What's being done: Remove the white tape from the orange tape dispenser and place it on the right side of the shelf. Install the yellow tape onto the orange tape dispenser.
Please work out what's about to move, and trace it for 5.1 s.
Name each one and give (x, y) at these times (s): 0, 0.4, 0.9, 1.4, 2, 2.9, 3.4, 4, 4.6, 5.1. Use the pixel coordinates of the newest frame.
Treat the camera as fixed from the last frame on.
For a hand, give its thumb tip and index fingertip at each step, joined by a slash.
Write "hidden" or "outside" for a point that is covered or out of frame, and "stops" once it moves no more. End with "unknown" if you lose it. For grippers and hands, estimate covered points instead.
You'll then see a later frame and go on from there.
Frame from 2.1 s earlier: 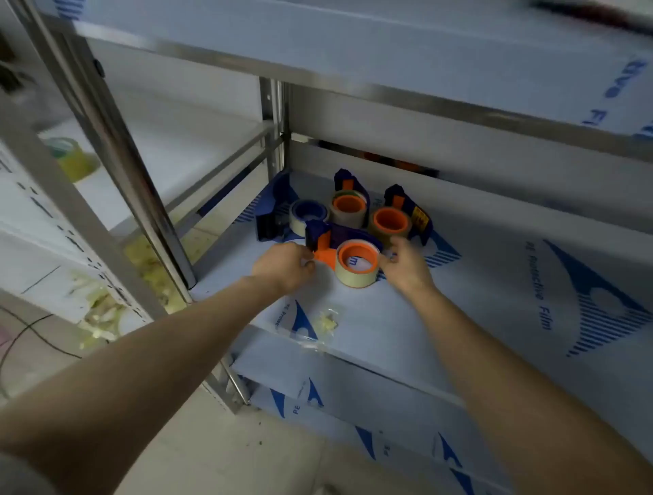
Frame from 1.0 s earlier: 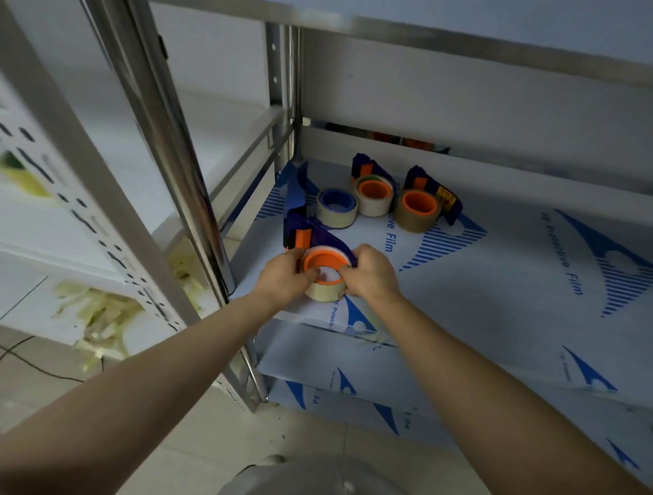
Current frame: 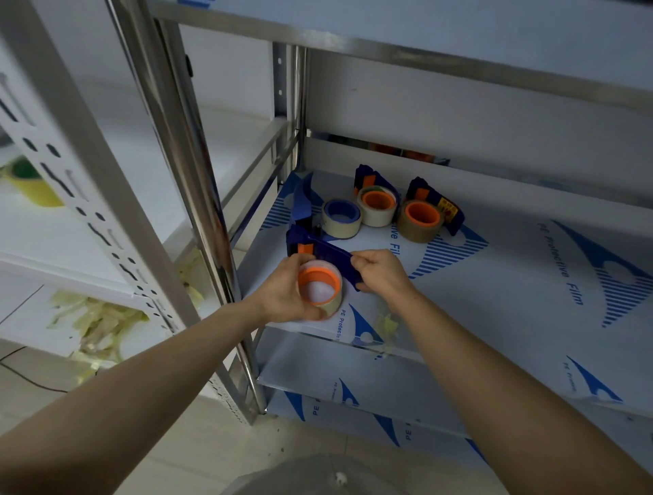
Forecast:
orange and blue tape dispenser: (322, 257) (322, 277) stops
white tape roll: (319, 289) (330, 274) (345, 228) (471, 271) outside outside outside outside outside outside
left hand: (331, 316)/(316, 258) (346, 304)/(321, 240) (346, 205)/(354, 229) (479, 281)/(471, 271) outside outside outside outside outside outside
right hand: (357, 259)/(350, 268) (353, 259)/(344, 266) (367, 243)/(359, 222) (495, 295)/(486, 302) outside outside outside outside outside outside

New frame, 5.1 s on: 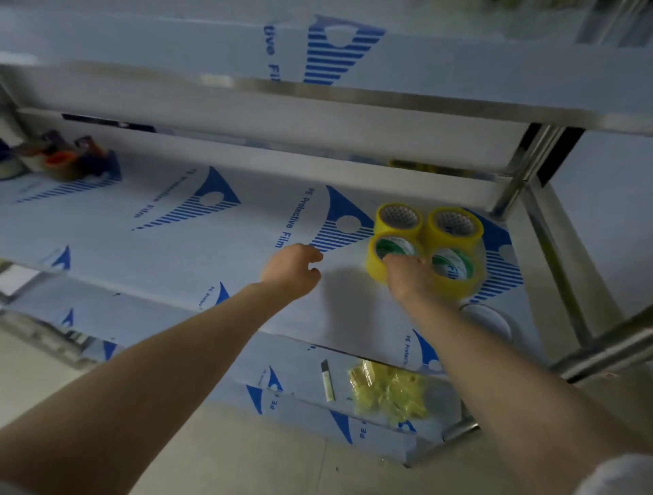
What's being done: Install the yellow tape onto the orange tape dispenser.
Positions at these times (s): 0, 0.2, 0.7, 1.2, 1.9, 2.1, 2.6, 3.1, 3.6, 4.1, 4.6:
yellow tape roll: (394, 256) (380, 245) (219, 242) outside outside outside outside outside outside outside outside
left hand: (313, 266)/(319, 249) (303, 270)/(307, 253) (181, 284)/(187, 266) outside outside outside outside outside outside outside outside
right hand: (398, 269)/(390, 260) (381, 263)/(377, 254) (218, 265)/(223, 245) outside outside outside outside outside outside outside outside

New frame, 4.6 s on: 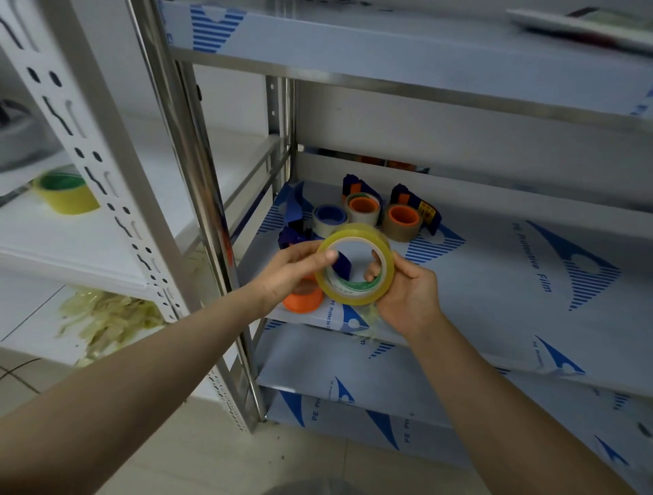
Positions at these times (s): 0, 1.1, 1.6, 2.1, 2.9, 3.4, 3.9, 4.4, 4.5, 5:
orange and blue tape dispenser: (302, 281) (305, 258) (301, 257) (300, 262) (347, 226) (327, 243) (314, 234) (316, 237) (318, 239) (305, 230)
yellow tape roll: (355, 264) (301, 279) (300, 285) (304, 289) (350, 263) (357, 266) (342, 271) (339, 273) (337, 274) (340, 259)
left hand: (338, 258)/(337, 249) (285, 275)/(282, 276) (291, 277)/(276, 269) (300, 283)/(284, 281) (338, 256)/(350, 255) (341, 264)/(327, 254) (318, 257)/(302, 236) (313, 261)/(309, 243) (310, 261)/(309, 244) (314, 260)/(307, 239)
right hand: (387, 253)/(372, 255) (297, 297)/(295, 282) (302, 296)/(303, 282) (310, 287)/(325, 270) (347, 270)/(339, 265) (342, 269)/(333, 268) (355, 233)/(345, 252) (340, 263)/(334, 257) (341, 267)/(341, 244) (330, 276)/(345, 236)

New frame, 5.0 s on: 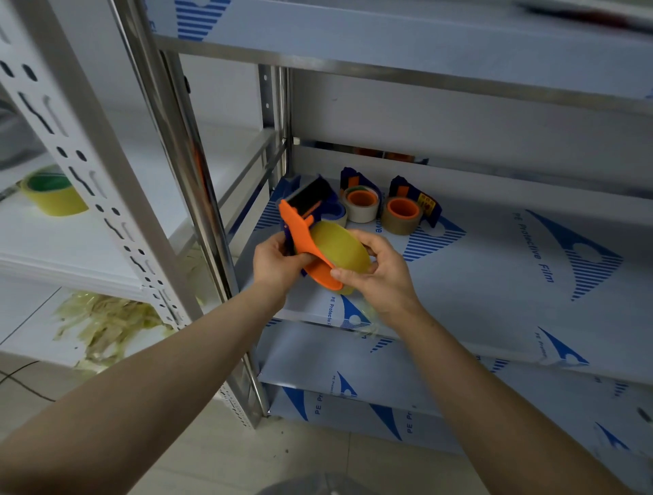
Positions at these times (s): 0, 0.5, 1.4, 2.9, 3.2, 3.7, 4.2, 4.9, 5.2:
orange and blue tape dispenser: (304, 227) (311, 226) (343, 217) (340, 207) (335, 206) (331, 212) (324, 208) (316, 212) (306, 217)
yellow tape roll: (340, 255) (340, 259) (342, 264) (328, 253) (326, 253) (325, 258) (322, 256) (320, 258) (314, 260)
left hand: (314, 257)/(306, 235) (309, 250)/(309, 228) (311, 246)/(314, 242) (329, 250)/(337, 240) (322, 241)/(327, 240) (325, 239)/(330, 241) (319, 240)/(323, 239) (326, 238)/(322, 237) (324, 228)/(323, 235)
right hand: (330, 273)/(345, 231) (333, 220)/(336, 238) (331, 270)/(333, 243) (338, 240)/(331, 228) (335, 242)/(334, 230) (340, 240)/(331, 234) (329, 248)/(330, 231) (320, 262)/(328, 236) (321, 257)/(320, 238)

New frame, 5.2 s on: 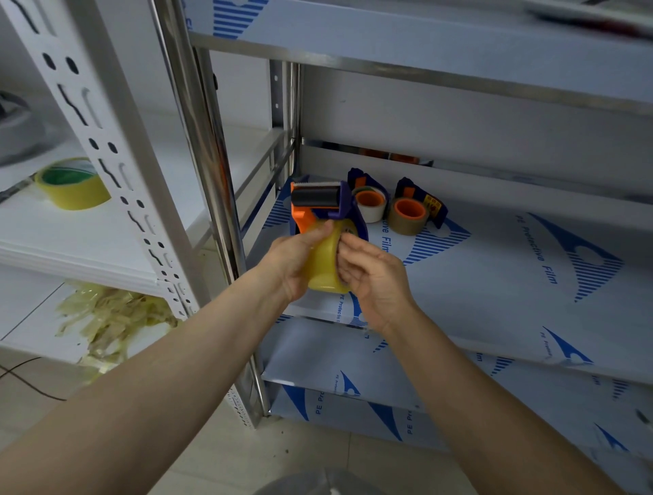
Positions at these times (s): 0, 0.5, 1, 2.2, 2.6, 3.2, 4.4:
orange and blue tape dispenser: (321, 213) (337, 214) (349, 218) (356, 195) (365, 191) stops
yellow tape roll: (329, 256) (337, 262) (340, 262) (353, 242) (362, 238) stops
left hand: (340, 224)/(336, 232) (342, 240)/(348, 239) (345, 261)/(353, 247) (344, 225)/(355, 224) (353, 227)/(362, 222) (354, 232)/(364, 217) (347, 233)/(356, 217)
right hand: (336, 253)/(335, 234) (358, 220)/(348, 226) (357, 234)/(340, 234) (359, 258)/(340, 254) (368, 256)/(363, 238) (383, 238)/(366, 237) (376, 241)/(359, 240)

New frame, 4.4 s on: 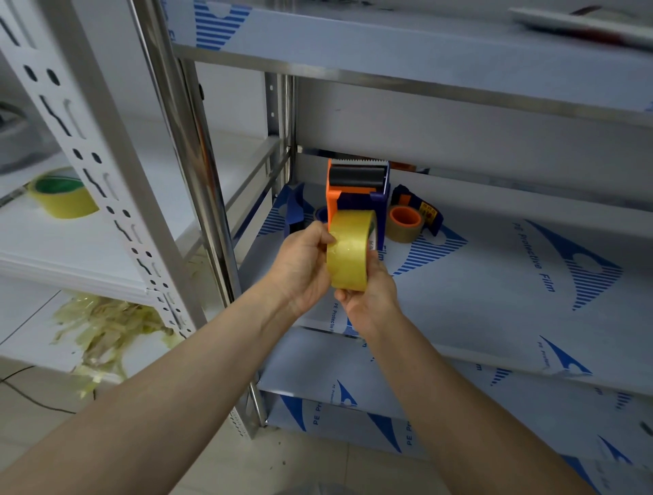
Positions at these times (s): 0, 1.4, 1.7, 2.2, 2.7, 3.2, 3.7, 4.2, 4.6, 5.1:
orange and blue tape dispenser: (357, 199) (348, 213) (341, 213) (339, 220) (337, 219) (340, 218) (338, 217) (346, 218) (348, 215) (367, 204)
yellow tape roll: (351, 250) (340, 270) (336, 266) (335, 276) (331, 272) (336, 273) (333, 268) (341, 269) (344, 266) (366, 258)
left hand: (336, 242)/(346, 226) (352, 259)/(354, 252) (347, 256)/(346, 247) (353, 263)/(335, 262) (346, 259)/(335, 260) (357, 269)/(352, 257) (355, 257)/(349, 260) (360, 273)/(356, 257) (364, 248)/(358, 257) (382, 255)/(375, 254)
right hand: (368, 250)/(350, 249) (350, 239)/(352, 230) (343, 234)/(339, 217) (352, 240)/(346, 230) (341, 247)/(338, 233) (341, 231)/(341, 227) (346, 218)/(346, 219) (355, 228)/(350, 223) (365, 217)/(363, 215) (391, 213)/(386, 210)

